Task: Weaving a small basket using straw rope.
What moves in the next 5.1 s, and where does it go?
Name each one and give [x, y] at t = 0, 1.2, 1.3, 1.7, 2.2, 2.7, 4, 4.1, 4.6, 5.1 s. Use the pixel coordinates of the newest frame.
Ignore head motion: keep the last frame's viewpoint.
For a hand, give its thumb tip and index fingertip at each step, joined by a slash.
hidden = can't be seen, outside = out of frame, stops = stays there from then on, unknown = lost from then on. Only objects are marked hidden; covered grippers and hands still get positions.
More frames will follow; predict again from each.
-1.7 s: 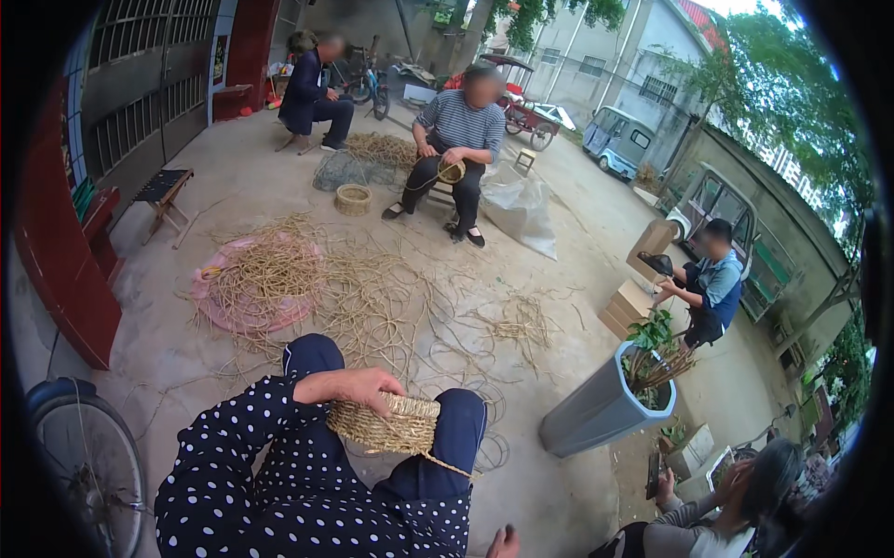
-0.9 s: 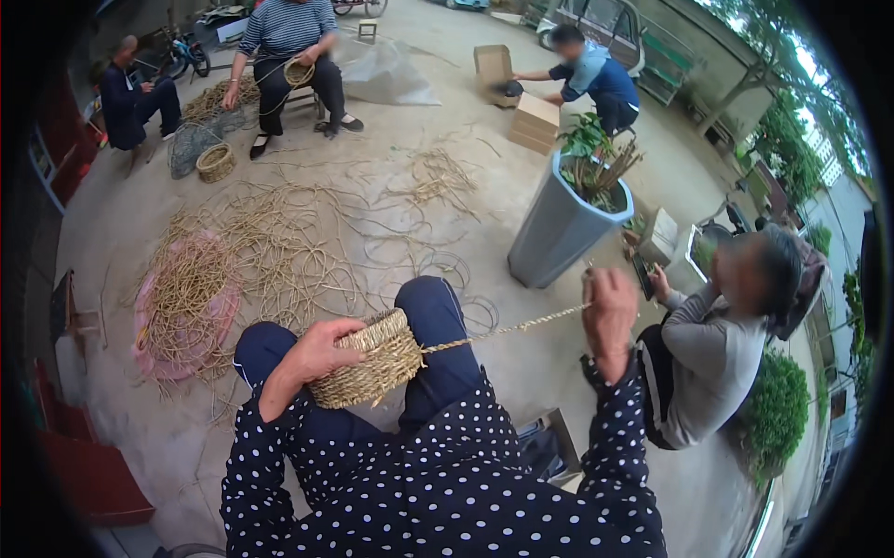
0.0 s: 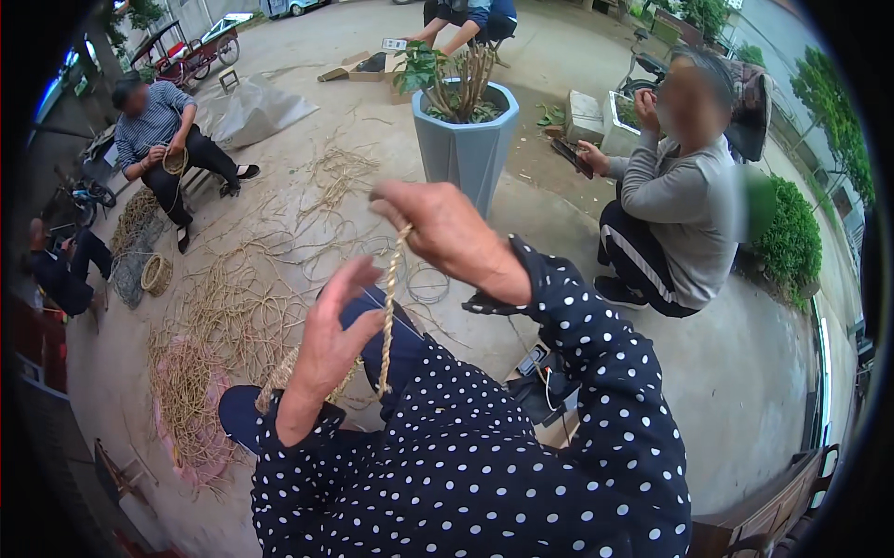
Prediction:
small woven straw basket: [286, 379] [286, 379] [286, 379] [286, 379] [314, 374] [309, 386] [322, 364] stops
twisted straw rope strand: [391, 286] [294, 278] [289, 281] [420, 350] [425, 417] [395, 423] [367, 285] [369, 285] [376, 285] [379, 284]
left hand: [380, 306]/[367, 264] [65, 312]/[70, 309] [68, 325]/[74, 320] [416, 427]/[417, 415] [283, 382]/[274, 359] [302, 382]/[308, 348] [289, 389]/[294, 360] [290, 390]/[295, 362] [279, 379]/[289, 366] [300, 385]/[309, 371]
right hand: [379, 214]/[383, 203] [499, 262]/[503, 260] [506, 250]/[513, 251] [487, 207]/[473, 191] [356, 317]/[345, 310] [329, 359]/[315, 350] [319, 393]/[320, 380] [319, 397]/[318, 378] [303, 396]/[305, 382] [305, 394]/[308, 380]

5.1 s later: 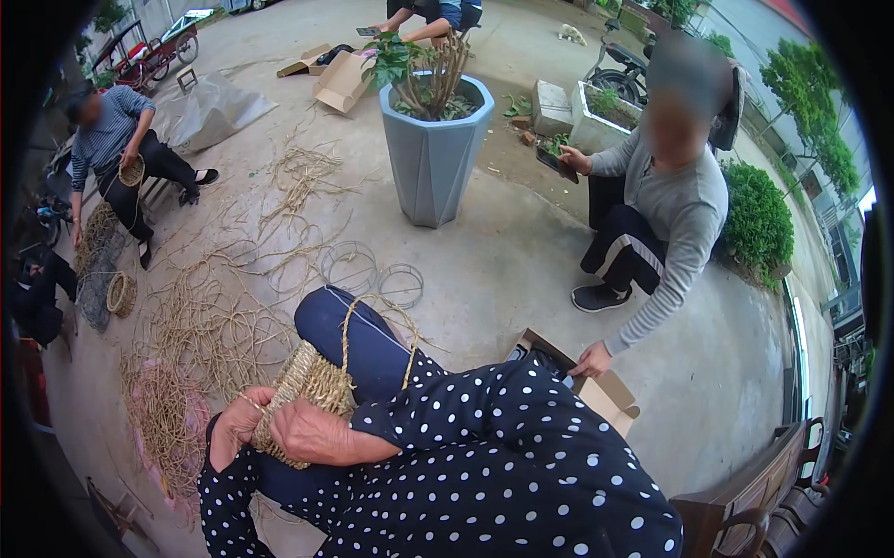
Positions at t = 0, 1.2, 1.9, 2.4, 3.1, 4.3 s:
twisted straw rope strand: [353, 303] [347, 303] [346, 313] [315, 419] [376, 435] [396, 345]
left hand: [283, 418]/[289, 401] [282, 419]/[290, 405] [292, 424]/[301, 412] [286, 404]/[288, 400] [272, 362]/[276, 356] [291, 409]/[300, 398]

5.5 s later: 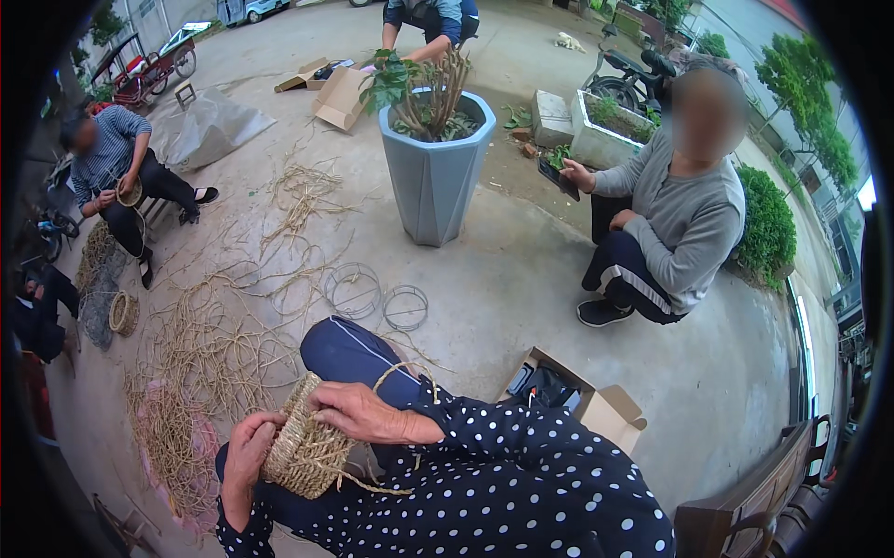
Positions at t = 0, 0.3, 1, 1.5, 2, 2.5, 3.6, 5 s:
small woven straw basket: [307, 441] [305, 457] [311, 445] [311, 446] [324, 451] [324, 450] [323, 445] [298, 449]
twisted straw rope strand: [391, 370] [371, 383] [355, 412] [486, 288] [410, 501] [367, 395] [349, 377] [434, 450]
left hand: [279, 432]/[284, 422] [288, 453]/[288, 449] [277, 430]/[278, 425] [271, 429]/[282, 441] [284, 428]/[292, 451] [285, 429]/[292, 430] [313, 447]/[287, 434] [281, 454]/[281, 421]
right hand: [320, 419]/[317, 407] [321, 446]/[305, 434] [342, 363]/[340, 370] [542, 182]/[540, 186] [367, 379]/[387, 378] [372, 388]/[379, 385] [356, 402]/[349, 397] [344, 332]/[334, 329]

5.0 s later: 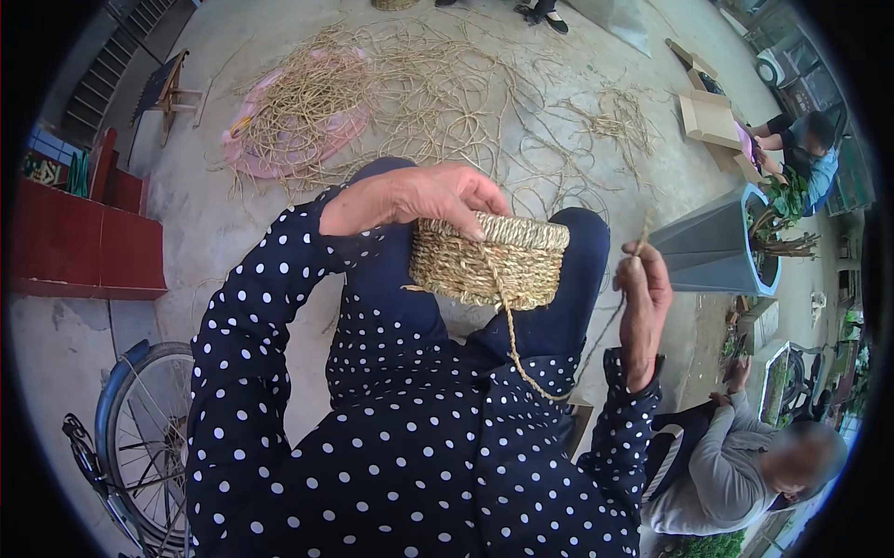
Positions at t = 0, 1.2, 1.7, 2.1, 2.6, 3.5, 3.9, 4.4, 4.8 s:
small woven straw basket: [489, 259] [482, 261] [490, 254] [498, 256] [488, 255] [472, 257] [489, 252] [483, 255] [459, 261]
twisted straw rope strand: [548, 395] [587, 331] [594, 336] [586, 321] [537, 354] [472, 378] [466, 384] [453, 388] [410, 350]
left hand: [478, 244]/[504, 224] [473, 245]/[493, 247] [467, 249]/[483, 254] [436, 252]/[457, 254] [441, 220]/[446, 213] [487, 190]/[491, 195] [503, 213]/[496, 213] [459, 217]/[466, 211] [449, 199]/[449, 197]
right hand: [633, 262]/[627, 249] [489, 308]/[494, 273] [473, 291]/[483, 262] [448, 283]/[459, 246] [482, 336]/[500, 315] [553, 293]/[580, 274] [560, 287]/[587, 268] [554, 292]/[583, 270] [566, 300]/[588, 277]

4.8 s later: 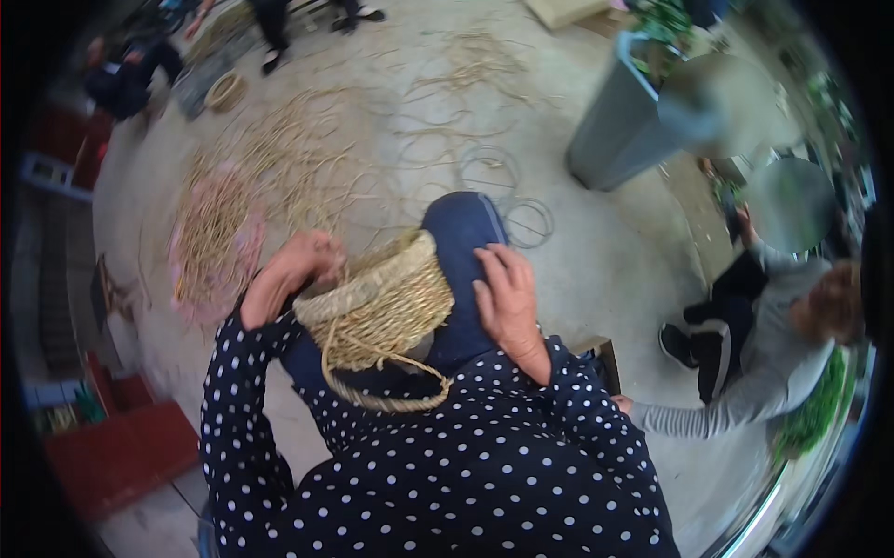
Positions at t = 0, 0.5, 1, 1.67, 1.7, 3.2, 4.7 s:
small woven straw basket: [377, 304] [368, 310] [372, 320] [367, 320] [371, 317] [375, 326] [365, 323]
twisted straw rope strand: [384, 403] [342, 193] [476, 195] [558, 161] [568, 164] hidden hidden
left hand: [334, 260]/[333, 258] [296, 147]/[299, 139] [345, 277]/[343, 302] [353, 318]/[353, 307] [355, 317]/[354, 306] [312, 289]/[320, 293] [369, 355]/[335, 336]
right hand: [480, 284]/[482, 252] [351, 246]/[369, 261] [444, 138]/[464, 146] [629, 90]/[627, 91] [646, 92]/[642, 91] [418, 266]/[405, 251] [363, 308]/[360, 307]

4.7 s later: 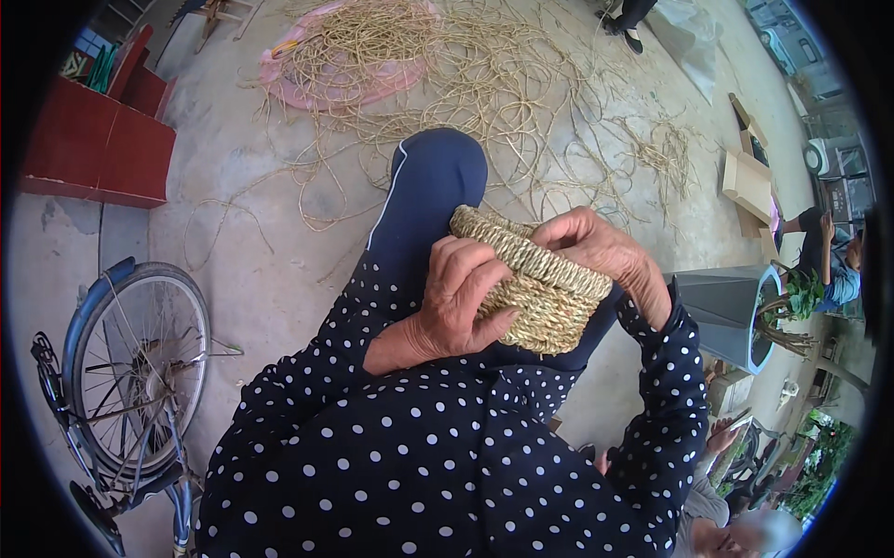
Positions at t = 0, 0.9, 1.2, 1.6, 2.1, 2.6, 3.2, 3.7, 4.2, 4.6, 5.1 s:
small woven straw basket: [534, 283] [531, 284] [532, 288] [530, 291] [528, 294] [530, 296] [525, 291] [507, 293] [508, 286] [507, 286] [522, 276]
left hand: [515, 310]/[506, 269] [504, 317]/[494, 277] [501, 313]/[497, 278] [485, 305]/[500, 287] [482, 297]/[497, 286] [469, 284]/[482, 281] [476, 287]/[491, 277] [444, 280]/[459, 271] [426, 262]/[435, 251] [444, 274]/[459, 261] [450, 242]/[455, 230]
right hand: [540, 270]/[526, 260] [514, 290]/[502, 282] [523, 281]/[509, 277] [516, 276]/[491, 248] [511, 276]/[487, 251] [522, 273]/[511, 277] [504, 278]/[497, 282] [477, 271]/[470, 277] [496, 272]/[485, 277] [473, 263]/[469, 268] [537, 241]/[543, 253]

